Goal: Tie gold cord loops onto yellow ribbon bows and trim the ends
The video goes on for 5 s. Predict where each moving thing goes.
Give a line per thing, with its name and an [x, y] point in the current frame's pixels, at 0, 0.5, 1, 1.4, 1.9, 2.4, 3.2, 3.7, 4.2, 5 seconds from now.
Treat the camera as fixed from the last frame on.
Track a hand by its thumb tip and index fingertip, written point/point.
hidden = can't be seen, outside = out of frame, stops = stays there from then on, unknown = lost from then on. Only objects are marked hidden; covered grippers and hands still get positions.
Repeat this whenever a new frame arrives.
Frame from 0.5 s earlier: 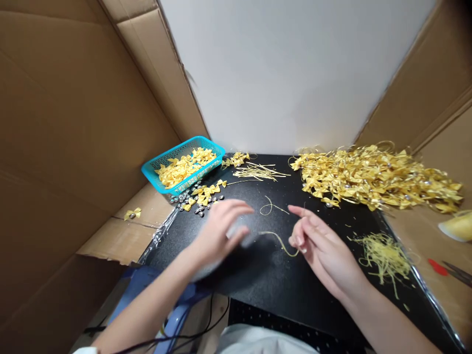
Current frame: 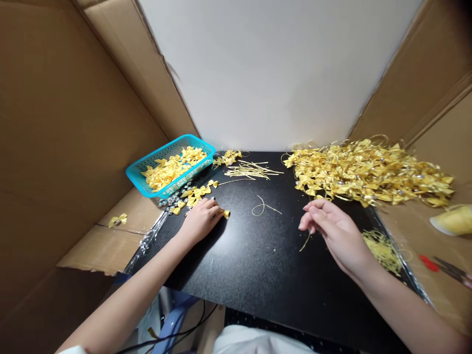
yellow ribbon bow: [224, 213] [240, 215] [289, 197] [290, 199] [290, 200] [286, 202] [290, 201] [290, 202] [290, 202] [291, 206]
left hand: [224, 213]/[223, 216] [237, 220]/[233, 221] [288, 209]/[278, 206] [286, 217]/[287, 209] [287, 219]/[290, 209] [287, 221]/[282, 220] [290, 223]/[290, 211] [289, 223]/[289, 211] [289, 223]/[289, 211] [290, 225]/[292, 214]
right hand: [306, 207]/[305, 211] [294, 218]/[294, 226] [303, 215]/[299, 218] [295, 222]/[289, 227] [293, 223]/[288, 229] [301, 221]/[295, 223] [295, 224]/[291, 229] [295, 224]/[291, 229] [295, 224]/[292, 230] [296, 225]/[293, 234]

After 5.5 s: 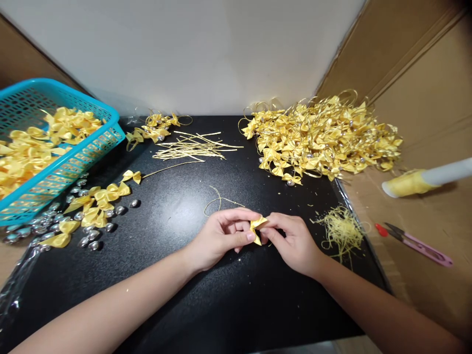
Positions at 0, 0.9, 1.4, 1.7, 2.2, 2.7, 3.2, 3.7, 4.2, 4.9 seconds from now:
yellow ribbon bow: [256, 228] [258, 227] [257, 224] [258, 229] [262, 229] [264, 232] [246, 235] stops
thin gold cord: hidden hidden [271, 241] [273, 240] [276, 239] [319, 228] [262, 247] [257, 242] stops
left hand: [259, 237]/[262, 219] [259, 235]/[263, 218] [258, 232]/[262, 215] [259, 234]/[265, 218] [264, 233]/[270, 219] [261, 235]/[270, 224] [166, 220]/[169, 205] [110, 202]/[113, 193] [136, 195]/[132, 196] [140, 206]/[141, 204]
right hand: [261, 227]/[260, 241] [260, 227]/[255, 236] [266, 222]/[264, 220] [259, 224]/[252, 227] [287, 211]/[284, 218] [381, 205]/[370, 210] [270, 233]/[268, 231] [265, 234]/[264, 227] [263, 233]/[262, 228] [265, 230]/[262, 225]

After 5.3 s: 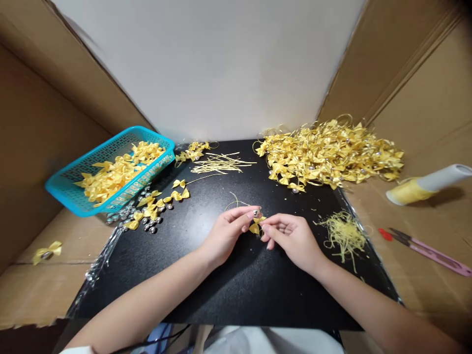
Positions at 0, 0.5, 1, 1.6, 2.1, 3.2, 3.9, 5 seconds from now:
yellow ribbon bow: [257, 226] [257, 226] [257, 226] [256, 224] [257, 229] [263, 218] stops
thin gold cord: [263, 229] hidden hidden [261, 211] [271, 214] hidden hidden hidden
small silver bell: [256, 213] [266, 223] hidden hidden [265, 230] stops
left hand: [257, 213]/[261, 210] [263, 217]/[264, 214] [266, 222]/[269, 222] [261, 201]/[259, 206] [271, 212]/[271, 210] [260, 218]/[259, 221] [259, 221]/[256, 222] [258, 224]/[256, 226]
right hand: [260, 227]/[260, 228] [262, 225]/[262, 229] [261, 230]/[258, 221] [260, 228]/[257, 225] [271, 217]/[265, 225] [268, 217]/[271, 229] [268, 225]/[272, 237] [266, 228]/[271, 238]

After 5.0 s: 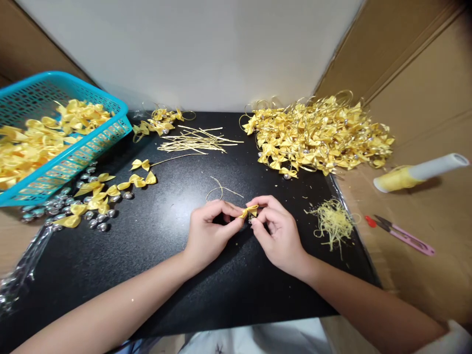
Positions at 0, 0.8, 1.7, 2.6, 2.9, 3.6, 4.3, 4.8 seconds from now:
yellow ribbon bow: [249, 211] [249, 214] [252, 223] [253, 223] [245, 214] [248, 217] [247, 223] [253, 217]
thin gold cord: hidden hidden hidden hidden hidden hidden [246, 216] [263, 209]
left hand: [244, 217]/[242, 220] [243, 219]/[242, 226] [241, 239]/[249, 243] [246, 233]/[249, 239] [244, 219]/[237, 222] [247, 221]/[240, 224] [246, 224]/[246, 228] [248, 220]/[248, 225]
right hand: [254, 221]/[260, 234] [251, 216]/[247, 224] [252, 223]/[248, 237] [251, 225]/[252, 234] [248, 224]/[251, 221] [246, 225]/[253, 215] [251, 218]/[248, 221] [270, 194]/[270, 197]

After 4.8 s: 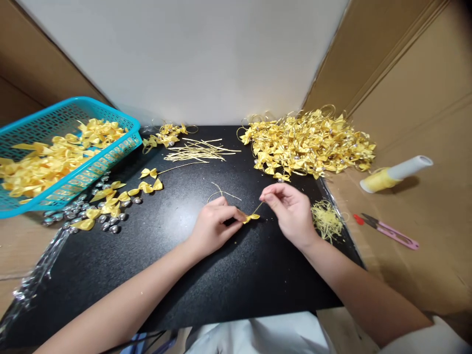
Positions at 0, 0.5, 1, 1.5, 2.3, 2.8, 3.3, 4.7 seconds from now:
yellow ribbon bow: [250, 217] [254, 223] [248, 218] [247, 216] [254, 238] [255, 241] [248, 241] [248, 241]
thin gold cord: [257, 207] [284, 197] [265, 211] [257, 218] [263, 211] [243, 202] stops
small silver bell: hidden [254, 226] [248, 221] hidden hidden hidden [249, 247] [249, 247]
curled thin gold thread: [221, 193] [221, 193] [221, 193] [221, 193] [221, 193] [221, 193] [222, 191] [193, 179]
left hand: [246, 219]/[246, 224] [253, 224]/[251, 220] [249, 214]/[251, 216] [252, 218]/[254, 209] [253, 243]/[252, 245] [258, 245]/[255, 241] [220, 200]/[223, 198] [213, 185]/[216, 193]
right hand: [263, 194]/[263, 197] [321, 161]/[320, 167] [279, 185]/[279, 191] [258, 215]/[257, 221] [273, 167]/[279, 174] [245, 176]/[242, 180] [231, 169]/[231, 167] [237, 181]/[233, 185]

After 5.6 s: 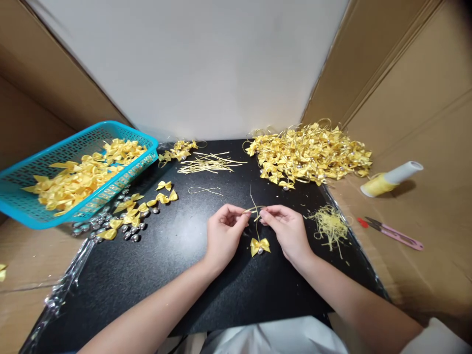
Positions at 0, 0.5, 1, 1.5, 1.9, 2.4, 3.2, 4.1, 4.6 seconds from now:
thicker gold cord piece: [254, 209] [256, 213] [257, 214] [258, 229] [258, 235] [261, 234] [254, 225] [259, 220] [261, 232]
left hand: [252, 213]/[246, 215] [255, 217]/[245, 220] [255, 219]/[244, 223] [253, 223]/[246, 229] [252, 224]/[245, 228] [256, 224]/[256, 224] [248, 217]/[249, 221] [249, 222]/[251, 226] [254, 225]/[252, 228]
right hand: [259, 212]/[262, 212] [263, 211]/[269, 212] [263, 213]/[269, 214] [263, 221]/[263, 226] [258, 224]/[257, 222] [263, 219]/[262, 226] [265, 221]/[260, 224] [267, 215]/[276, 227] [269, 218]/[278, 238]

